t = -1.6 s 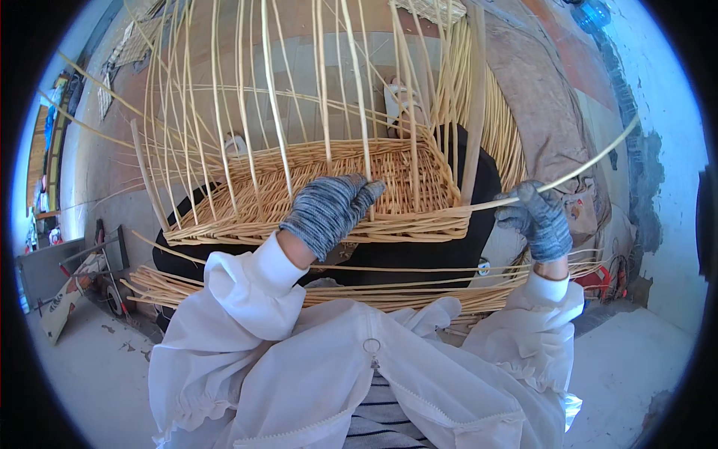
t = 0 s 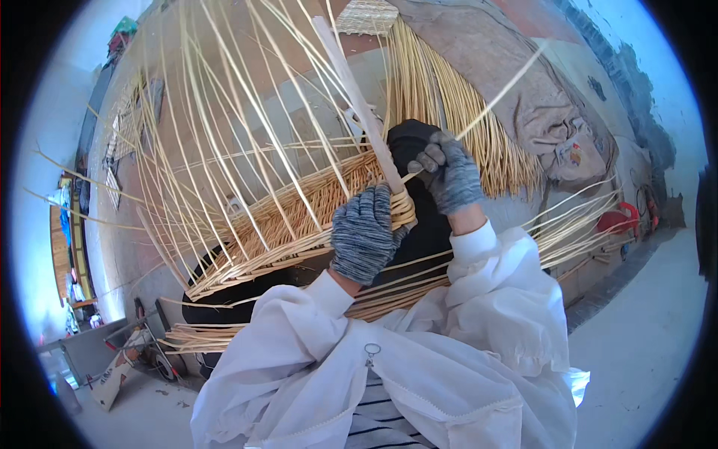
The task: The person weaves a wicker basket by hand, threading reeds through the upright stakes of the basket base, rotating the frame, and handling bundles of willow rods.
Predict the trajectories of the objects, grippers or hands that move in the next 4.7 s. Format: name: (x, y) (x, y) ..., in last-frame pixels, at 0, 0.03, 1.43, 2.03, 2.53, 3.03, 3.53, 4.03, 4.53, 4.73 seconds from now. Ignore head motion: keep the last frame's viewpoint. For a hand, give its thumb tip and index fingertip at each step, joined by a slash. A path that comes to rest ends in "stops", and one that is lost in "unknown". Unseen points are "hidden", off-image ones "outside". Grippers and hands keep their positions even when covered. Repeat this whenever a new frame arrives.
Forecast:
wicker basket with upright stakes: (301, 222) (303, 223) (325, 143) (325, 151) (284, 245) (317, 237) (313, 229) (293, 239) (290, 230) (309, 223)
single willow rod: (460, 135) (462, 133) (444, 79) (466, 91) (506, 140) (513, 163) (522, 165) (592, 272) (247, 265) (229, 188)
left hand: (414, 229)/(382, 189) (412, 229)/(382, 190) (385, 143)/(388, 123) (319, 183)/(307, 154) (318, 263)/(306, 230) (348, 273)/(342, 242) (434, 228)/(411, 184) (560, 256)/(543, 240) (290, 235)/(293, 239) (291, 189)/(284, 189)
right hand: (446, 131)/(438, 140) (443, 130)/(435, 139) (426, 85)/(412, 95) (440, 100)/(426, 109) (475, 131)/(457, 149) (480, 159)/(465, 170) (468, 183)/(457, 184) (456, 150)/(449, 125) (421, 194)/(417, 174) (416, 201)/(422, 176)

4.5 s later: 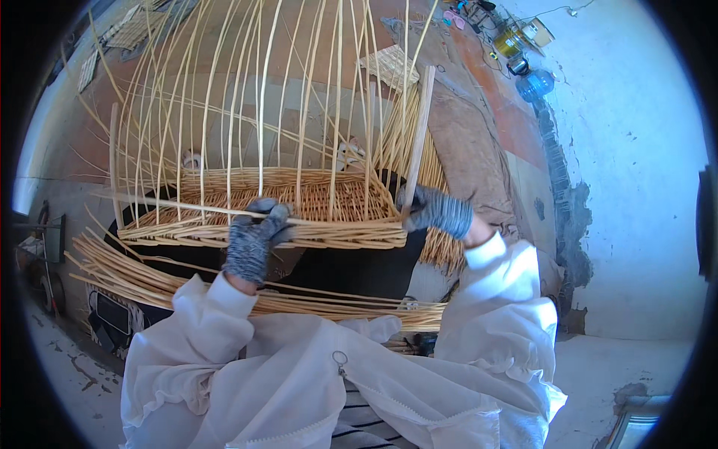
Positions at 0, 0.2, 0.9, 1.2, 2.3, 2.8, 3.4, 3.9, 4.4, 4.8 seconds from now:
wicker basket with upright stakes: (275, 202) (288, 206) (263, 191) (283, 201) (219, 208) stops
bundle of willow rods: (325, 306) (325, 306) (325, 306) (325, 306) (325, 306) (191, 274) (186, 277) (186, 275) (175, 267) (160, 278)
single willow rod: (230, 211) (256, 132) (456, 138) (426, 56) hidden hidden hidden hidden hidden hidden
left hand: (277, 205)/(278, 211) (314, 165)/(308, 161) (410, 95)/(434, 114) (339, 236)/(338, 189) (276, 315)/(272, 289) (142, 284)/(141, 281) (127, 304)/(123, 294) (127, 266)/(128, 266) (122, 302)/(121, 283) (114, 316)/(114, 302)
right hand: (397, 222)/(398, 206) (385, 227)/(397, 210) (385, 205)/(394, 193) (376, 247)/(390, 205) (315, 260)/(324, 230) (222, 298)/(218, 285) (209, 319)/(204, 306) (180, 275)/(181, 256) (188, 263)/(193, 252) (169, 261)/(170, 238)

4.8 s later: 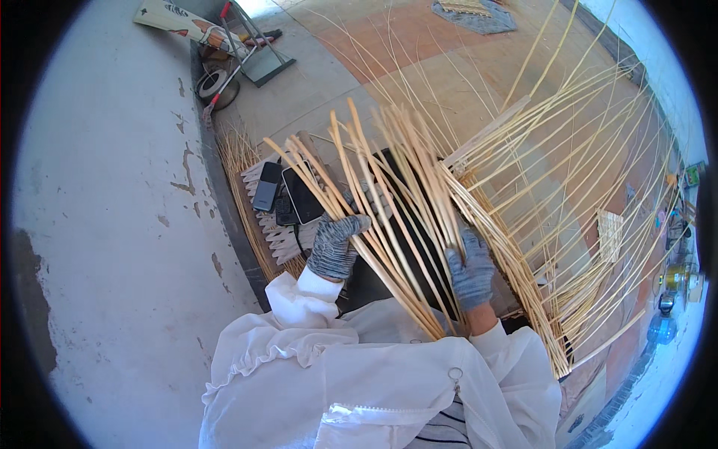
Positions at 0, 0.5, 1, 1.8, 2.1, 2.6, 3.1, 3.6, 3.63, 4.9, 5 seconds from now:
wicker basket with upright stakes: (514, 253) (514, 253) (514, 253) (514, 253) (514, 253) (532, 293) (543, 295) (527, 291) (530, 293) stops
bundle of willow rods: (409, 236) (438, 267) (476, 317) (515, 368) (521, 374) stops
single willow rod: hidden hidden (514, 295) (529, 399) (578, 409) (575, 389) (575, 390) (578, 386) (577, 385) (578, 389) (585, 388)
left hand: (359, 222)/(362, 208) (414, 232)/(417, 189) (452, 255)/(464, 215) (489, 283)/(498, 277) (512, 351)/(517, 342) (550, 308)/(549, 304) (559, 317)/(557, 307) (548, 328)/(546, 320) (550, 332)/(547, 324) (555, 337)/(549, 327) (559, 344)/(551, 325)
right hand: (453, 248)/(467, 234) (448, 301)/(449, 298) (489, 340)/(487, 342) (509, 372)/(524, 359) (573, 395)/(567, 388) (573, 383)/(567, 380) (569, 378)/(563, 376) (564, 379)/(567, 378) (564, 377)/(566, 377) (587, 395)/(583, 390) (585, 391)/(580, 386)

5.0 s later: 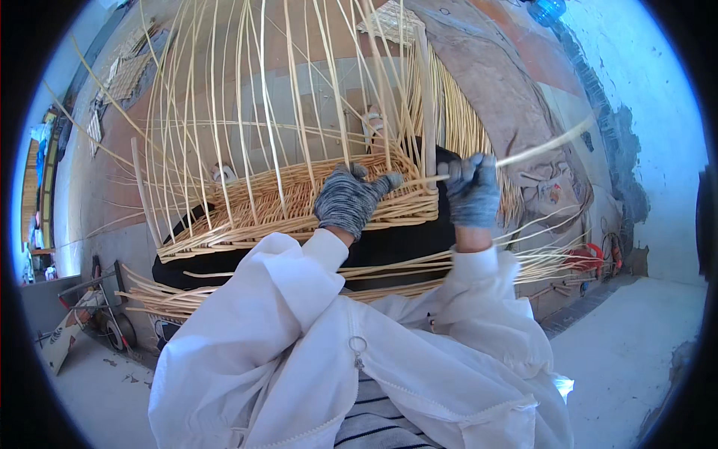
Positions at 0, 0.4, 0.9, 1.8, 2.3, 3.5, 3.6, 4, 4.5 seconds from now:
bundle of willow rods: (387, 286) (387, 286) (387, 286) (387, 286) (387, 286) (215, 308) (213, 309) (226, 310) (225, 306)
single willow rod: (494, 165) (491, 187) (496, 172) (500, 159) (495, 182) (460, 171) stops
left hand: (390, 185)/(361, 184) (394, 187)/(355, 190) (356, 231)/(342, 180) (415, 191)/(418, 160) (367, 227)/(352, 190) (271, 325)/(271, 306) (264, 323)/(263, 303) (246, 325)/(250, 310) (245, 323)/(244, 310)
right hand: (501, 166)/(484, 172) (483, 166)/(476, 176) (396, 229)/(415, 177) (427, 210)/(440, 165) (404, 227)/(420, 179) (367, 269)/(366, 261) (364, 270)/(361, 261) (378, 275)/(372, 259) (344, 266)/(337, 249)

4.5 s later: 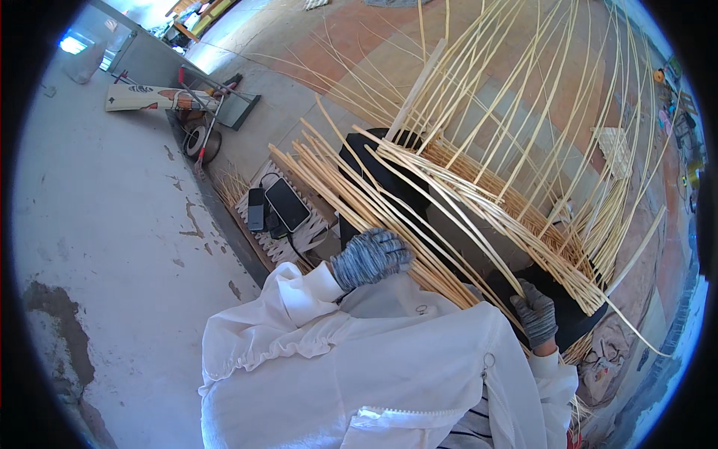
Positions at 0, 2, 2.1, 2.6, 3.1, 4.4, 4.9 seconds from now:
wicker basket with upright stakes: (499, 211) (499, 211) (499, 211) (501, 225) (502, 225) (504, 222) (504, 228)
bundle of willow rods: (393, 236) (528, 332) stops
single willow rod: hidden (606, 320) (609, 315) (612, 296) (622, 306) (632, 307) (644, 312)
left hand: (396, 265)/(407, 255) (524, 273)/(524, 270) (543, 256)/(541, 247) (538, 227)/(528, 227) (559, 275)/(549, 262) (592, 239)/(605, 202) (584, 297)/(577, 280)
right hand: (513, 299)/(518, 283) (618, 329)/(611, 321) (611, 317)/(604, 315) (602, 298)/(596, 296) (605, 298)/(604, 299) (622, 297)/(617, 297) (631, 300)/(638, 296)

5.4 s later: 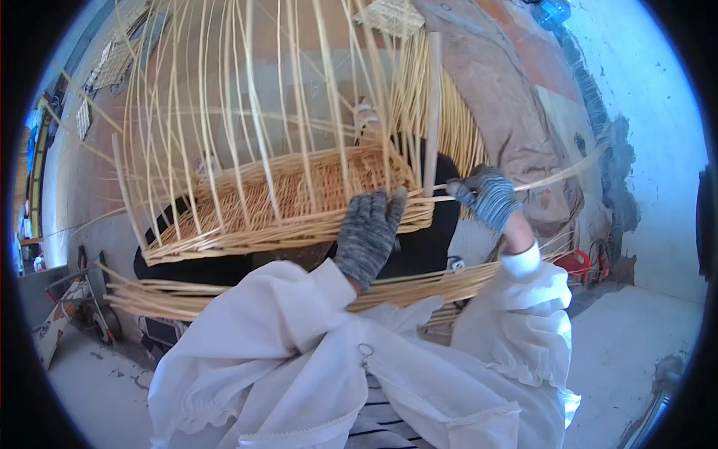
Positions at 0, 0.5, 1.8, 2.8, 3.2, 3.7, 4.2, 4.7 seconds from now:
wicker basket with upright stakes: (292, 202) (277, 197) stops
bundle of willow rods: (393, 292) (282, 299) (226, 299) (230, 282) (226, 286) (234, 291) (258, 312) (325, 299)
single willow rod: (527, 185) (469, 179) stops
single willow rod: (460, 184) (473, 149) stops
single willow rod: hidden hidden hidden hidden (226, 263) (229, 276) (188, 186) (409, 241)
left hand: (401, 219)/(387, 170) (232, 332)/(229, 315) (159, 314)/(151, 302) (213, 324)/(197, 310) (171, 308)/(165, 300) (184, 289)/(179, 281) (179, 269)/(170, 254) (267, 288)/(267, 273)
right hand: (457, 174)/(464, 168) (334, 304)/(332, 296) (308, 277)/(299, 267) (288, 277)/(276, 255) (277, 252)/(261, 231) (270, 258)/(259, 235) (273, 330)/(256, 309) (379, 254)/(374, 245)

